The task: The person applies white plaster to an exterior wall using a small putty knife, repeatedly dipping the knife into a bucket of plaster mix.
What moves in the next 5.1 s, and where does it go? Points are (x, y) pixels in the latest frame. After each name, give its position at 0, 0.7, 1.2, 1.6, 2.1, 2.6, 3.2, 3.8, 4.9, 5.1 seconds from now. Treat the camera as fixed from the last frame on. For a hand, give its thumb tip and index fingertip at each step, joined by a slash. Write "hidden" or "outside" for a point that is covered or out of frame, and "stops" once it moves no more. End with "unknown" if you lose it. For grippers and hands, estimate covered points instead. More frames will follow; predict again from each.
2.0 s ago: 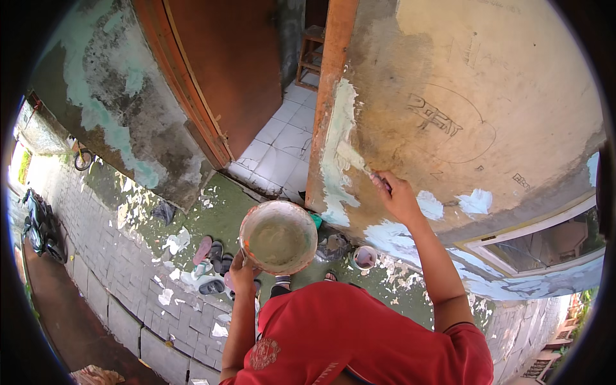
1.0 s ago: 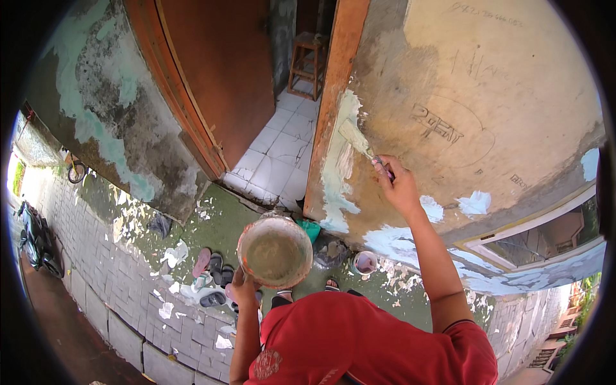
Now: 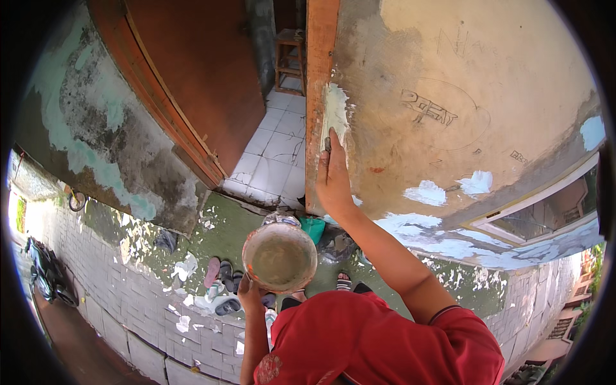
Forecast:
round plaster bucket: (280, 258) (275, 262) (279, 265) (281, 266) (281, 268) (281, 267) (283, 269) stops
small putty knife: (329, 130) (327, 141) (341, 133) (340, 144) (338, 155) (341, 153) (338, 155) (333, 167) (334, 172) (332, 175)
left hand: (257, 282)/(251, 269) (252, 288)/(247, 274) (256, 289)/(252, 277) (259, 290)/(255, 278) (260, 292)/(256, 281) (260, 291)/(257, 280) (262, 292)/(256, 282) stops
right hand: (324, 154)/(333, 131) (323, 165)/(331, 146) (338, 158)/(343, 142) (338, 167)/(341, 154) (337, 176)/(341, 163) (341, 177)/(344, 164) (339, 176)/(343, 163) (334, 186)/(337, 175) (334, 190)/(337, 179) (332, 192)/(335, 182)

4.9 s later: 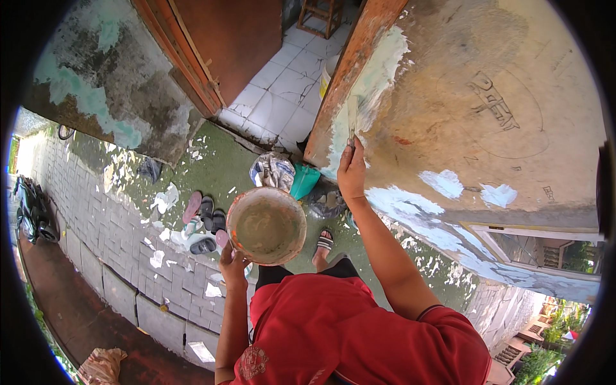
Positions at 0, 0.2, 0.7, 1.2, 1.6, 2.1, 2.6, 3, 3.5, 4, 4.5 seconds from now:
small putty knife: (352, 129) (349, 131) (344, 137) (341, 149) (370, 139) (387, 123) (401, 123) (352, 142) (354, 96) (357, 74) (348, 85)
right hand: (348, 149)/(354, 137) (345, 151)/(350, 139) (339, 155)/(345, 144) (342, 167)/(346, 158) (373, 148)/(376, 140) (397, 137)/(399, 130) (409, 139)/(411, 133) (355, 160)/(360, 161) (351, 117)/(350, 129) (349, 97)/(342, 112) (340, 105)/(333, 118)

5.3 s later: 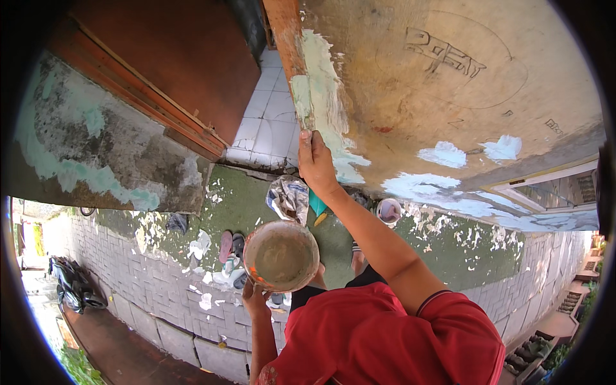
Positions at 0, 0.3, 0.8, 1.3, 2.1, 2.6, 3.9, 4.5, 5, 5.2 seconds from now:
round plaster bucket: (281, 256) (282, 256) (282, 256) (282, 254) (284, 253) (284, 251) (286, 252) (292, 251) stops
small putty knife: (304, 115) (303, 119) (305, 128) (306, 137) (309, 137) (309, 140) (312, 163) (336, 182) (337, 151) (339, 146)
left hand: (261, 285)/(254, 272) (262, 283)/(255, 271) (261, 282)/(254, 271) (261, 282)/(256, 271) (262, 281)/(256, 270) (263, 281)/(257, 268) (264, 278)/(257, 268) (272, 278)/(267, 268) (277, 282)/(269, 271) (278, 283)/(269, 272)
right hand: (302, 135)/(306, 147) (303, 137)/(307, 151) (303, 146)/(306, 157) (305, 152)/(307, 163) (310, 154)/(311, 166) (310, 155)/(310, 166) (314, 175)/(316, 187) (341, 194)/(346, 192) (346, 163)/(352, 161) (346, 156)/(352, 153)

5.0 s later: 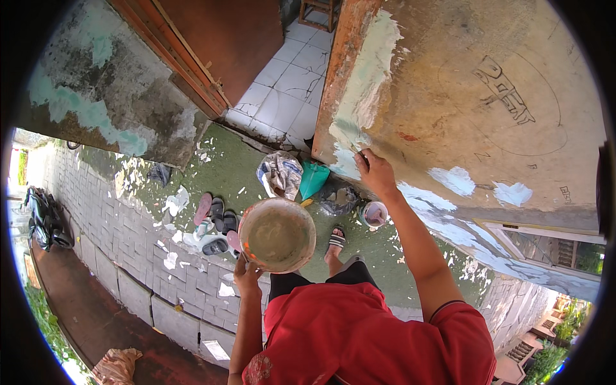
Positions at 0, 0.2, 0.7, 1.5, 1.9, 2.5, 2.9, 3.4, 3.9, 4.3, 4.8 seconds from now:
round plaster bucket: (277, 236) (277, 236) (278, 235) (279, 234) (271, 239) (268, 237) (265, 241) (264, 242) (266, 241) (271, 240) (285, 242)
small putty knife: (350, 143) (355, 139) (361, 135) (354, 138) (347, 144) (336, 137) (334, 145) (334, 147) (335, 150) (338, 172) (352, 181)
left hand: (254, 262)/(247, 249) (254, 263)/(248, 250) (255, 262)/(249, 248) (255, 260)/(249, 246) (247, 263)/(242, 250) (241, 259)/(234, 246) (237, 261)/(233, 247) (238, 261)/(231, 249) (239, 260)/(232, 248) (244, 260)/(238, 247) (266, 271)/(257, 260)
right hand: (357, 158)/(362, 157) (359, 151)/(365, 149) (364, 149)/(370, 150) (360, 151)/(365, 150) (352, 157)/(356, 157) (339, 152)/(340, 152) (336, 158)/(336, 157) (335, 159)/(333, 159) (336, 162)/(334, 161) (339, 181)/(340, 181) (359, 193)/(362, 192)

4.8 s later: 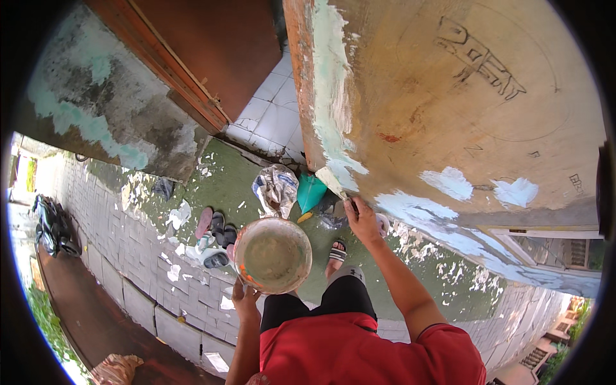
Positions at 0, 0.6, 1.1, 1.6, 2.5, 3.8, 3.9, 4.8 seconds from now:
round plaster bucket: (272, 255) (287, 268) (285, 285) (269, 306) (269, 295) (244, 273) stops
small putty knife: (339, 191) (337, 263) (362, 279) (376, 199) (347, 151) (346, 148) (343, 144) (329, 147)
left hand: (251, 284)/(245, 272) (263, 298)/(255, 284) (258, 314)/(252, 300) (257, 333)/(250, 325) (260, 328)/(252, 319) (233, 307)/(226, 295) (233, 307)/(226, 295) (227, 303)/(221, 292)
right hand: (347, 203)/(350, 202) (352, 270)/(356, 260) (375, 283)/(381, 272) (387, 212)/(391, 202) (361, 159)/(355, 146) (346, 150)/(345, 156) (345, 148)/(344, 154) (321, 151)/(317, 160)

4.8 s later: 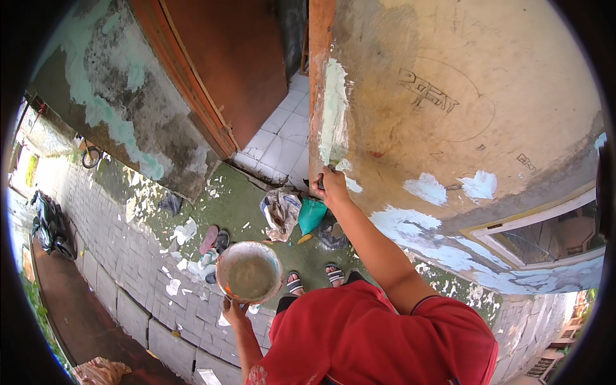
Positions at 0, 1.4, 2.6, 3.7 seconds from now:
round plaster bucket: (249, 273) (249, 271) (238, 311) outside
small putty knife: (331, 162) (349, 139) (413, 289) (415, 312)
left hand: (235, 300)/(229, 291) (232, 297)/(228, 288) (231, 323)/(225, 322) outside
right hand: (325, 164)/(322, 171) (345, 156)/(350, 157) (405, 295)/(410, 298) (412, 320)/(415, 322)

